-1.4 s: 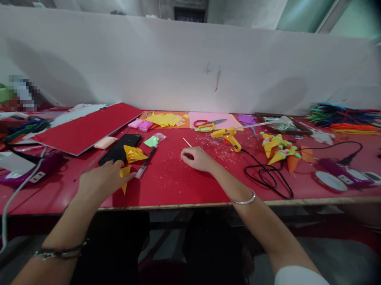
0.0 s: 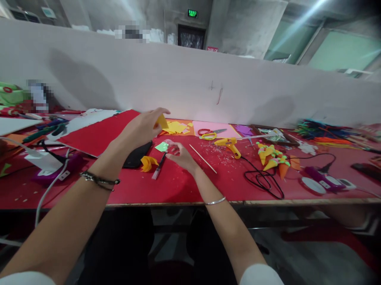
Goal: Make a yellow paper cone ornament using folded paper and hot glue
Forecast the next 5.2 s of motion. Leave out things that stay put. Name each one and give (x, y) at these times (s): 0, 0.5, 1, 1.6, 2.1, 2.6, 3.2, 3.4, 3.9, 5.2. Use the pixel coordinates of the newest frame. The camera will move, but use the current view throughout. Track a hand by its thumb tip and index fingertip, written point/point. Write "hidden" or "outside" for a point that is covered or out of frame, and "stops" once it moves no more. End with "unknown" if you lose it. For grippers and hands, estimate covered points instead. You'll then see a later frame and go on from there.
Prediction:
yellow paper cone: (161, 122) (151, 134) (165, 143) (170, 147) (174, 151) (173, 148) (179, 157) (180, 157) (181, 162) (181, 160)
yellow folded paper swirl: (148, 163) (148, 162) (186, 164) stops
yellow hot glue gun: (228, 145) (228, 145) (228, 145) (228, 144) (232, 138) (226, 138) (207, 149) (207, 150) (204, 153) (208, 150)
left hand: (160, 126)/(168, 114) (153, 127)/(152, 116) (174, 148)/(168, 142) unknown
right hand: (165, 155)/(168, 144) (148, 158)/(149, 156) (186, 151)/(185, 152) (229, 150)/(234, 148) (230, 144)/(232, 143) (223, 144)/(224, 145) (203, 159)/(206, 156) (203, 161)/(205, 156) (204, 163)/(205, 159) (206, 158)/(207, 154)

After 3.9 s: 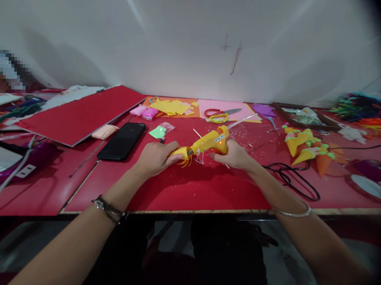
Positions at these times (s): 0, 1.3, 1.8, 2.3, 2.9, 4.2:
yellow hot glue gun: (212, 141) (218, 136) (216, 140) (217, 138) (218, 135) (211, 144)
left hand: (183, 155)/(175, 153) (177, 148)/(172, 155) (175, 145)/(167, 159) (174, 144)/(166, 159) (177, 147)/(169, 158) (178, 159)/(172, 156)
right hand: (211, 155)/(212, 150) (214, 148)/(217, 142) (217, 147)/(216, 141) (218, 147)/(217, 144) (213, 149)/(216, 147) (217, 162)/(216, 155)

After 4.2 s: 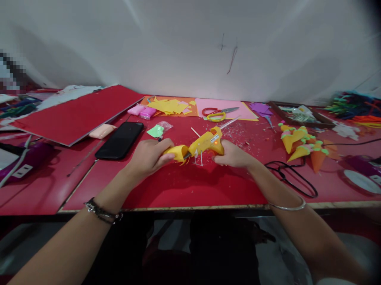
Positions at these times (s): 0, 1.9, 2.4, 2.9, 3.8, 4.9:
yellow paper cone: (177, 153) (163, 145) (161, 132) (162, 134) (161, 143) hidden
yellow folded paper swirl: (185, 160) (185, 160) (185, 160) (177, 155) (179, 157) (170, 141)
yellow hot glue gun: (208, 142) (240, 126) stops
left hand: (175, 156)/(170, 154) (170, 158)/(168, 149) (165, 138)/(155, 136) (167, 138)/(159, 139) (181, 149)/(191, 159) (178, 148)/(177, 134)
right hand: (214, 159)/(214, 153) (239, 134)/(243, 132) (240, 149)/(246, 146) (180, 148)/(177, 149) (182, 144)/(179, 142) (171, 146)/(167, 132)

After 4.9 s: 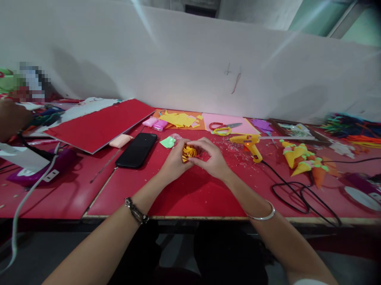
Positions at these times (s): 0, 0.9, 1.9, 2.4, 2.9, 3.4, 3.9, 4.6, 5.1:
yellow folded paper swirl: (189, 153) (187, 156) (193, 156) (205, 142) (208, 144) (207, 147) (208, 146) stops
left hand: (194, 160)/(194, 147) (192, 158)/(190, 152) (192, 164)/(196, 142) (203, 148)/(205, 135) (204, 145)/(207, 143) (204, 145)/(207, 147) (204, 147)/(203, 147) (190, 158)/(177, 153) (181, 160)/(182, 158)
right hand: (190, 158)/(188, 145) (186, 169)/(186, 146) (189, 161)/(186, 152) (206, 145)/(206, 136) (206, 149)/(207, 135) (206, 152)/(202, 143) (207, 151)/(203, 142) (206, 148)/(204, 141) (207, 147)/(205, 141)

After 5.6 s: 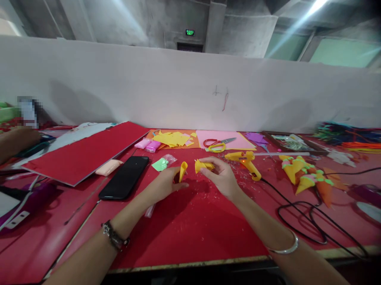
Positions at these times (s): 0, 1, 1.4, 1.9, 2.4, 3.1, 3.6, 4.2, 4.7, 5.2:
yellow paper cone: (182, 171) (188, 173) (188, 174) (188, 174) (187, 175) (189, 175) (191, 177) (194, 184) (195, 180) (195, 173)
yellow folded paper swirl: (203, 166) (201, 169) (201, 171) (202, 172) (200, 174) (200, 173) (199, 175) (194, 179) (195, 175) (199, 164)
left hand: (188, 184)/(182, 181) (188, 179)/(183, 178) (187, 179)/(181, 178) (186, 179)/(181, 178) (184, 179)/(178, 180) (189, 180)/(187, 173) (189, 181)/(189, 171) (192, 185)/(196, 182) (195, 187)/(196, 184) (198, 183)/(197, 191)
right hand: (201, 169)/(200, 162) (199, 172)/(198, 165) (198, 174)/(197, 169) (198, 174)/(195, 171) (197, 178)/(193, 173) (196, 178)/(192, 165) (197, 175)/(189, 162) (189, 194)/(184, 167) (191, 188)/(187, 164) (195, 181)/(198, 152)

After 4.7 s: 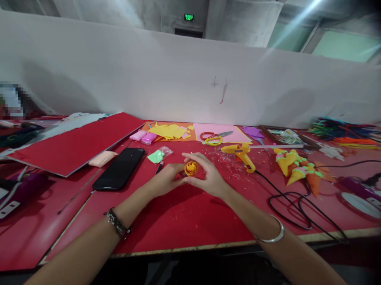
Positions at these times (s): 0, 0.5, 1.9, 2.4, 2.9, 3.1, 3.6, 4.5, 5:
yellow paper cone: (190, 172) (190, 164) (191, 161) (190, 159) (190, 168) (192, 171) (186, 179) (188, 158) (185, 163)
yellow folded paper swirl: (190, 167) (194, 156) (194, 147) (193, 144) (193, 161) (197, 164) (187, 173) (187, 142) (182, 148)
left hand: (190, 179)/(191, 176) (193, 174)/(192, 182) (195, 180)/(191, 185) (193, 176)/(192, 181) (192, 180)/(190, 182) (190, 178)/(194, 176) (185, 176)/(189, 175) (191, 176)/(190, 176) (179, 159)/(179, 150)
right hand: (185, 179)/(183, 155) (189, 172)/(194, 144) (198, 159)/(201, 141) (202, 157)/(198, 146) (188, 175)/(186, 158) (188, 177)/(188, 152) (185, 185)/(178, 168) (187, 170)/(185, 173) (185, 176)/(188, 181)

